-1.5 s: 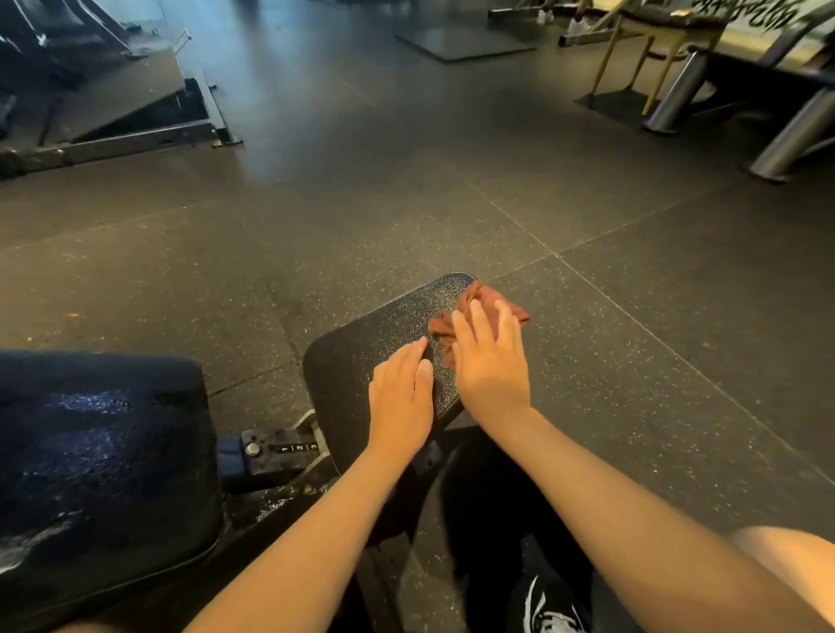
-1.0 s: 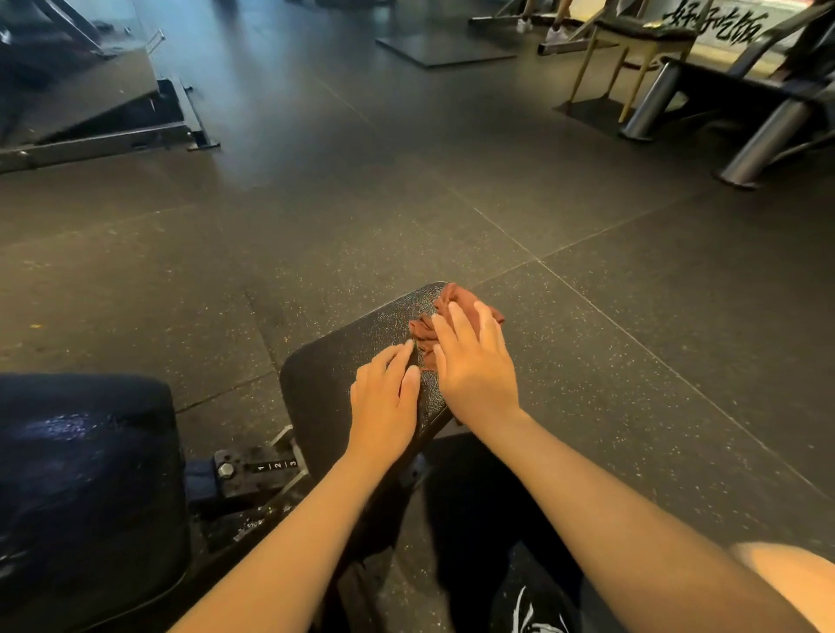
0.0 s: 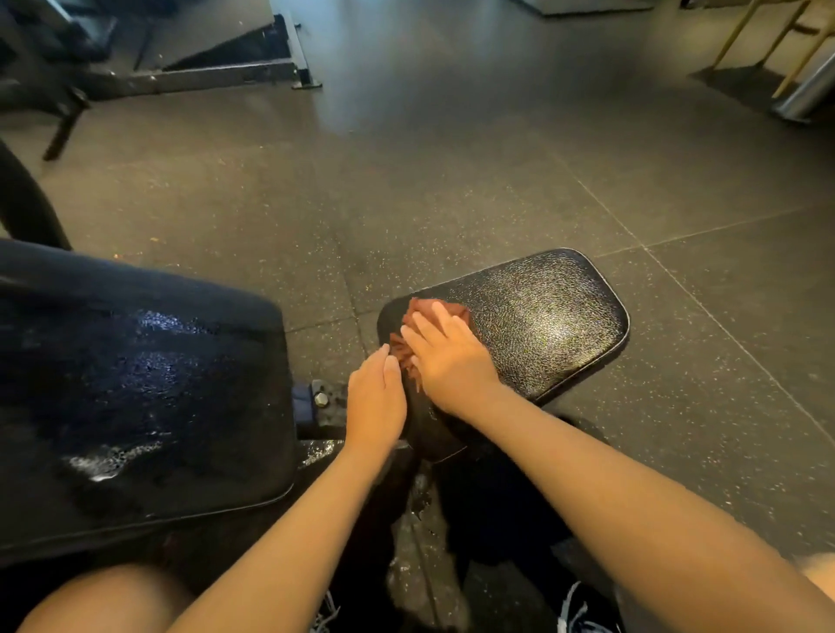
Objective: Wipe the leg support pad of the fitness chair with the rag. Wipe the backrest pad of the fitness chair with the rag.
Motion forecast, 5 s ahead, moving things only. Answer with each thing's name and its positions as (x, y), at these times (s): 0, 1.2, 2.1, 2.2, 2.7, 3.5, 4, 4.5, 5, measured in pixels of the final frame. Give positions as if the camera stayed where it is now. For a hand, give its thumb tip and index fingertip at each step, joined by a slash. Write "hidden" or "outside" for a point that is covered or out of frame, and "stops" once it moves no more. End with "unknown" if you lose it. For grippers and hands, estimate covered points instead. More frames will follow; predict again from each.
reddish-brown rag: (424, 329) (443, 406) (407, 335) (413, 311) (408, 387) (131, 528) (113, 535) (110, 535) (113, 490)
left hand: (387, 355)/(393, 349) (406, 425)/(426, 416) (379, 362)/(393, 351) (377, 356)/(388, 344) (374, 417)/(382, 398) (122, 588)/(102, 545) (75, 598)/(24, 542) (54, 582)/(33, 523) (30, 558)/(21, 501)
right hand: (416, 355)/(410, 327) (434, 446)/(414, 427) (407, 350)/(394, 330) (408, 324)/(400, 303) (405, 405)/(388, 405) (164, 557)/(122, 514) (110, 558)/(99, 511) (128, 516)/(95, 497) (129, 472)/(88, 453)

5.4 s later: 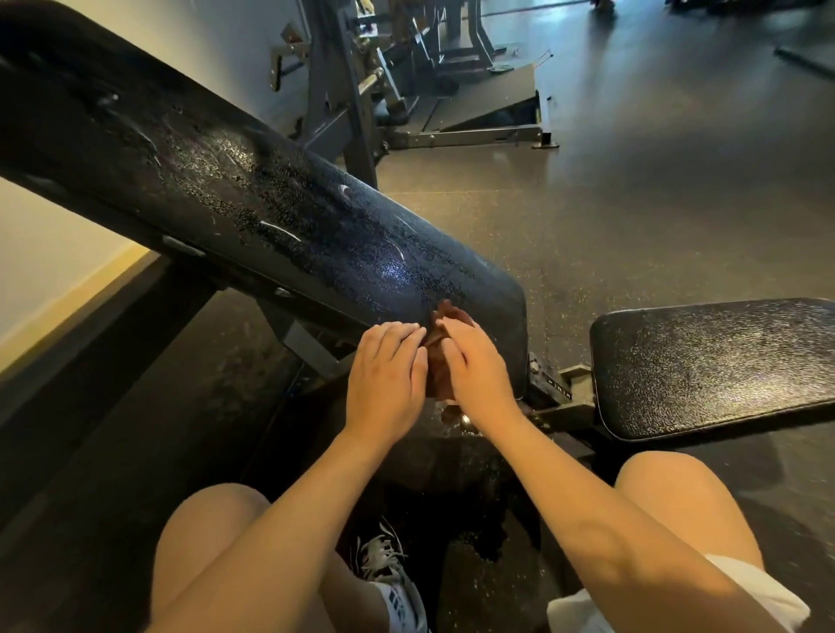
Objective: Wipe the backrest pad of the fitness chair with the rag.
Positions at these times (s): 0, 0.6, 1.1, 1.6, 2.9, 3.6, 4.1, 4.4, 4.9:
reddish-brown rag: (445, 345) (489, 372) (477, 351) (488, 364) (490, 326) (497, 345) (514, 324) (505, 305) (475, 315)
left hand: (417, 349)/(415, 328) (421, 351)/(418, 328) (431, 349)/(427, 324) (446, 348)/(444, 328) (465, 331)/(459, 312) (469, 329)/(463, 311) (494, 298)/(488, 287) (494, 294)/(488, 284) (441, 321)/(438, 299)
right hand: (452, 336)/(433, 325) (503, 348)/(496, 335) (482, 321)/(478, 306) (499, 339)/(498, 322) (493, 315)/(493, 294) (486, 350)/(489, 322) (511, 311)/(511, 291) (503, 307)/(497, 286) (466, 332)/(464, 302)

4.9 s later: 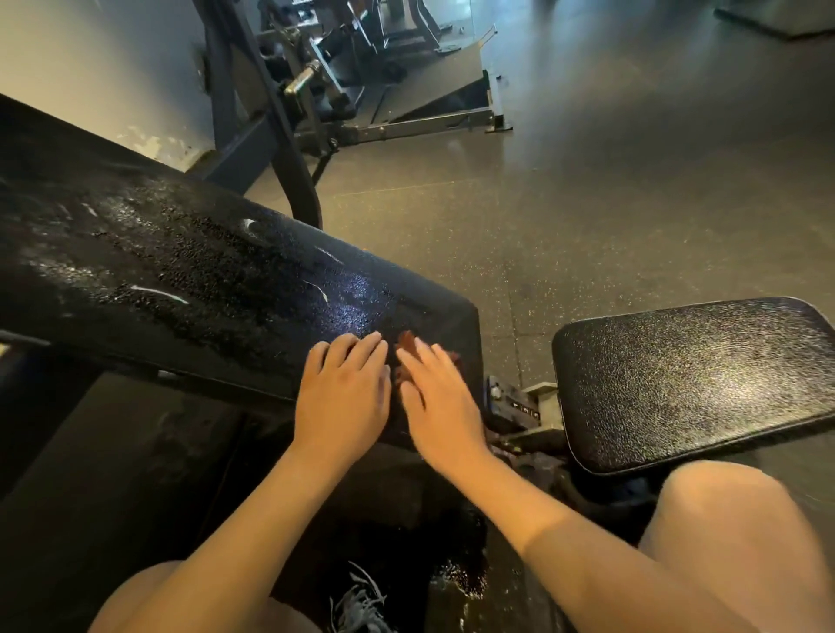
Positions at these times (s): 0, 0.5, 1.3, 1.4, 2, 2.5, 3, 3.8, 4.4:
reddish-brown rag: (417, 358) (412, 360) (455, 356) (418, 360) (425, 321) (443, 323) (460, 338) (425, 285) (449, 304)
left hand: (378, 372)/(374, 344) (374, 371)/(369, 345) (386, 364)/(376, 340) (386, 365)/(377, 340) (398, 348)/(388, 328) (401, 354)/(391, 333) (402, 358)/(393, 337) (418, 306)/(410, 294) (418, 316)/(408, 302)
right hand: (408, 379)/(405, 344) (409, 375)/(408, 334) (456, 369)/(456, 340) (419, 381)/(414, 344) (433, 336)/(431, 307) (448, 336)/(445, 308) (462, 346)/(461, 325) (433, 293)/(423, 276) (438, 316)/(433, 290)

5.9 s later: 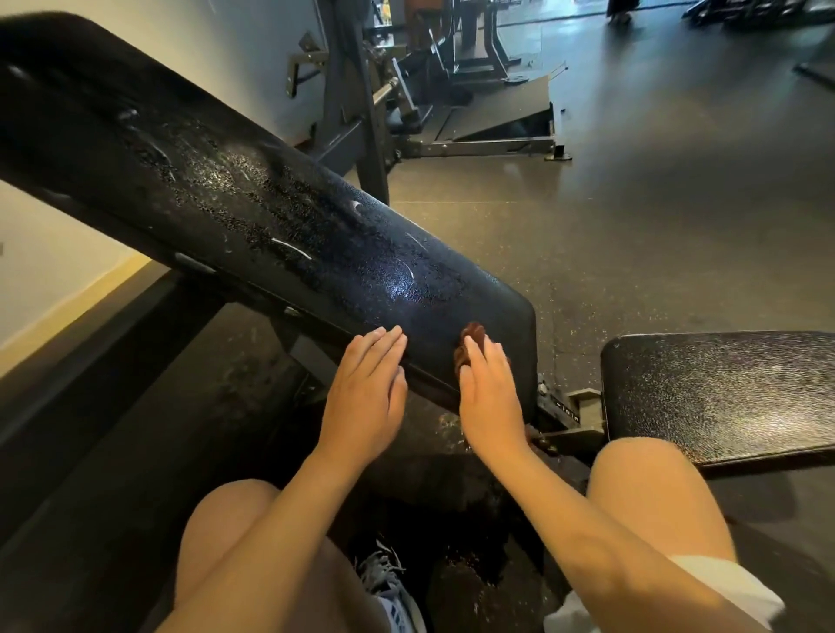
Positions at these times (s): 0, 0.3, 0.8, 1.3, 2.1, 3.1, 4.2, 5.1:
reddish-brown rag: (470, 347) (401, 319) (405, 338) (448, 366) (528, 425) (430, 400) (461, 418) (458, 394)
left hand: (397, 369)/(399, 336) (384, 378)/(383, 339) (388, 378)/(384, 342) (429, 397)/(426, 363) (464, 425)/(463, 390) (430, 413)/(431, 401) (462, 422)/(454, 405) (464, 386)/(451, 356)
right hand: (471, 364)/(472, 333) (399, 349)/(395, 311) (402, 362)/(397, 323) (439, 389)/(441, 345) (529, 434)/(525, 391) (441, 385)/(433, 360) (481, 392)/(474, 368) (514, 400)/(504, 380)

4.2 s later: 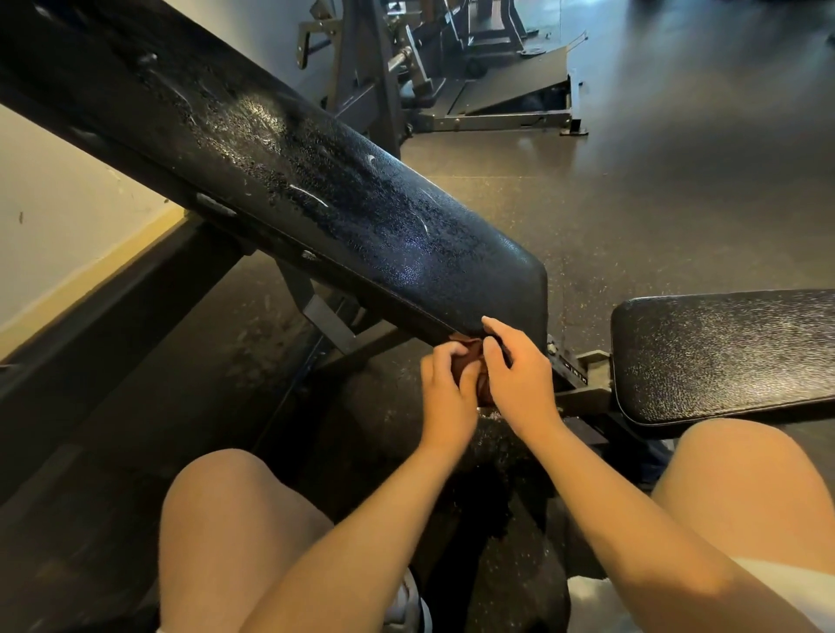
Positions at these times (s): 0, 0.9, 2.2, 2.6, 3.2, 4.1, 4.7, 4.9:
reddish-brown rag: (471, 364) (469, 340) (531, 349) (543, 376) (551, 367) (359, 296) (349, 289) (310, 266)
left hand: (472, 368)/(465, 352) (475, 331)/(463, 304) (475, 365)/(477, 329) (495, 375)/(498, 344) (486, 362)/(485, 335) (352, 304)/(348, 261) (356, 316)/(359, 288) (322, 287)/(316, 252)
right hand: (491, 339)/(485, 317) (524, 347)/(514, 329) (546, 337)/(542, 313) (562, 354)/(549, 337) (570, 346)/(561, 329) (371, 272)/(353, 253) (378, 280)/(368, 261) (367, 283)/(360, 260)

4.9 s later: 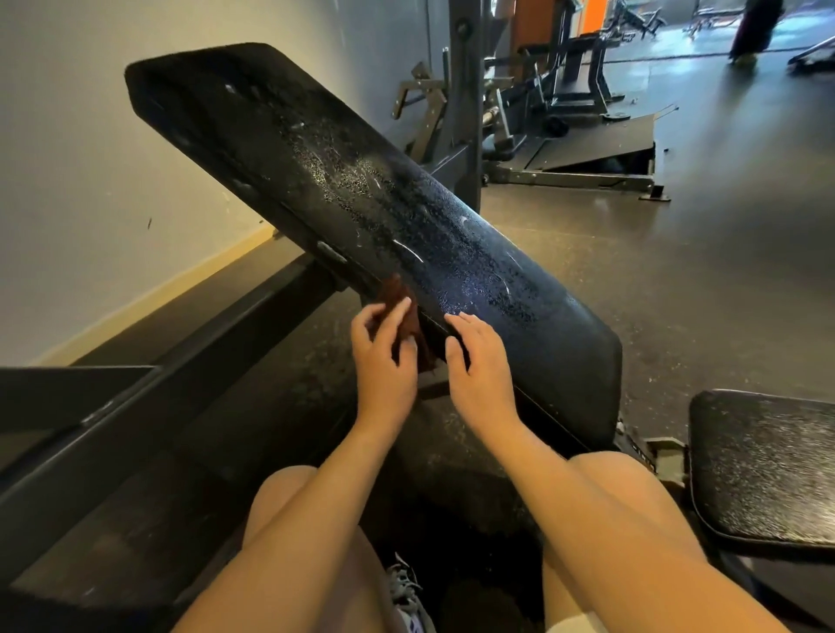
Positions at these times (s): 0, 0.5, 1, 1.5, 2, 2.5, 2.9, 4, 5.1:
reddish-brown rag: (403, 317) (411, 328) (414, 327) (427, 324) (457, 357) (473, 369) (545, 417) (601, 436) (473, 319)
left hand: (411, 337)/(411, 305) (414, 345)/(419, 312) (420, 333)/(414, 306) (430, 332)/(424, 299) (452, 354)/(452, 318) (471, 364)/(470, 333) (551, 421)/(548, 387) (538, 411)/(551, 391) (460, 376)/(462, 345)
right hand: (452, 339)/(448, 317) (456, 345)/(452, 323) (454, 349)/(451, 326) (465, 354)/(460, 327) (503, 368)/(497, 344) (515, 382)/(508, 362) (580, 422)/(571, 405) (601, 411)/(611, 382) (469, 345)/(464, 323)

